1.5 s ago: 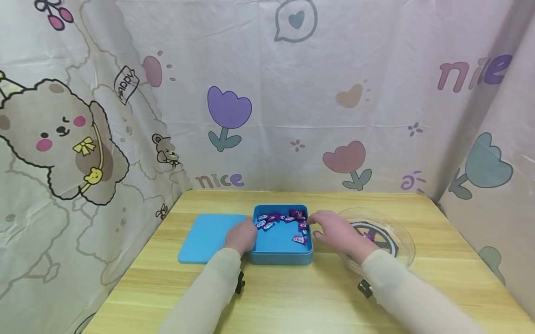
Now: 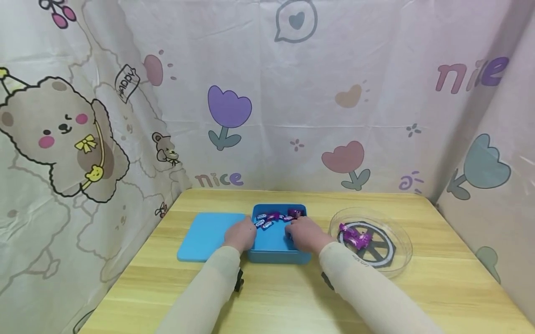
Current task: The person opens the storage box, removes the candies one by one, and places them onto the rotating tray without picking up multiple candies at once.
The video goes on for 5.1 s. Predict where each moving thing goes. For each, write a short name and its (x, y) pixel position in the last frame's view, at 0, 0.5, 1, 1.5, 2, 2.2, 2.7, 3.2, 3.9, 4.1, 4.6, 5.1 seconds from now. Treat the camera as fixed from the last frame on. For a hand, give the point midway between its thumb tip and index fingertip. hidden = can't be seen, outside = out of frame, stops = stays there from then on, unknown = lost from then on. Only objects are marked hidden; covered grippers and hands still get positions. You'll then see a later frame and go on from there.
small pink and white wrapped candy: hidden hidden hidden (296, 220) (329, 216) (338, 222) (337, 238) stops
right hand: (285, 239) (283, 238) (283, 238) (289, 222) (323, 217) (334, 220) (332, 231) (327, 229) (303, 220) (298, 219) (289, 220) (288, 224)

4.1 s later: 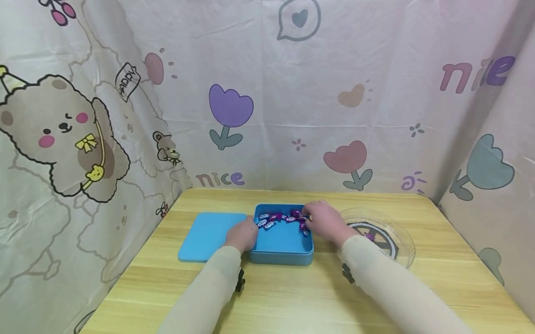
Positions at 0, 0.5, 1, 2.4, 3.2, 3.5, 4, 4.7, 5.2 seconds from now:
purple wrapped candy: (296, 213) hidden hidden (291, 217) (325, 217) (337, 220) (340, 232) hidden hidden
right hand: (300, 220) (291, 220) (290, 224) (285, 224) (322, 220) (335, 222) (339, 230) (325, 226) (301, 228)

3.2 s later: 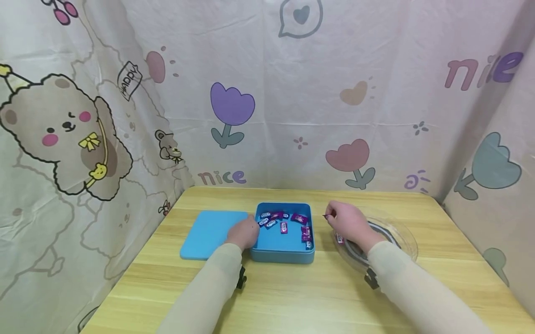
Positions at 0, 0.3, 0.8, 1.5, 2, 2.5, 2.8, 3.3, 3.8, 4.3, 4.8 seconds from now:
purple wrapped candy: (327, 216) (339, 219) (342, 231) hidden hidden (342, 229) stops
purple wrapped candy: (307, 234) (307, 234) (307, 234) (307, 234) (307, 234) hidden hidden hidden hidden (290, 218) (331, 212)
right hand: (324, 219) (336, 221) (340, 229) (327, 225) (302, 227) (292, 235) (292, 236) (292, 237) (290, 234) (290, 232) (328, 214)

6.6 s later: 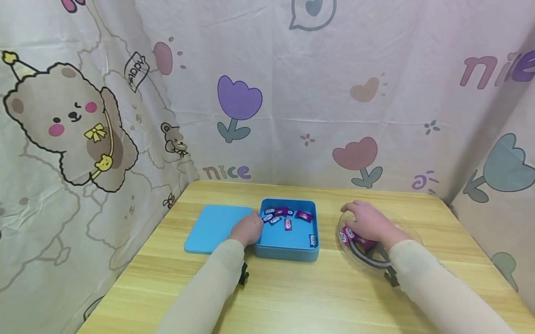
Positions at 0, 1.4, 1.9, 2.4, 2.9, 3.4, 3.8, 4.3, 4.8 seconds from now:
blue and white wrapped candy: (313, 240) hidden hidden hidden hidden hidden hidden (333, 207) (356, 218)
right hand: (341, 218) (301, 239) (300, 238) (300, 238) (300, 241) (298, 240) (299, 228) (332, 211) (356, 216)

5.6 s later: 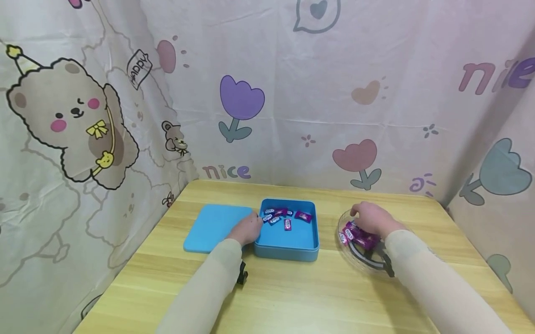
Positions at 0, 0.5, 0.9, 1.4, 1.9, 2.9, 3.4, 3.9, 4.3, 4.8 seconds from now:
small pink and white wrapped candy: (288, 225) (288, 225) (288, 225) (288, 225) hidden hidden hidden (300, 220) (339, 219) (351, 238)
right hand: (350, 222) (326, 214) (297, 222) (281, 230) (283, 234) (282, 231) (282, 235) (297, 227) (335, 223) (352, 241)

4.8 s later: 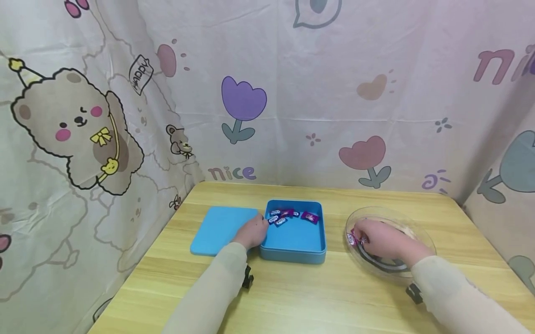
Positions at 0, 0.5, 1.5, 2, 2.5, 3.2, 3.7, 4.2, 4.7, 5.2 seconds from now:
small pink and white wrapped candy: (358, 240) (371, 261) (371, 261) hidden hidden hidden hidden hidden hidden hidden
purple wrapped candy: (310, 217) (310, 217) (310, 217) (310, 217) hidden hidden hidden hidden hidden (304, 227)
right hand: (359, 243) (359, 249) (315, 223) (300, 221) (295, 224) (295, 228) (294, 236) (295, 241) (293, 241) (295, 231)

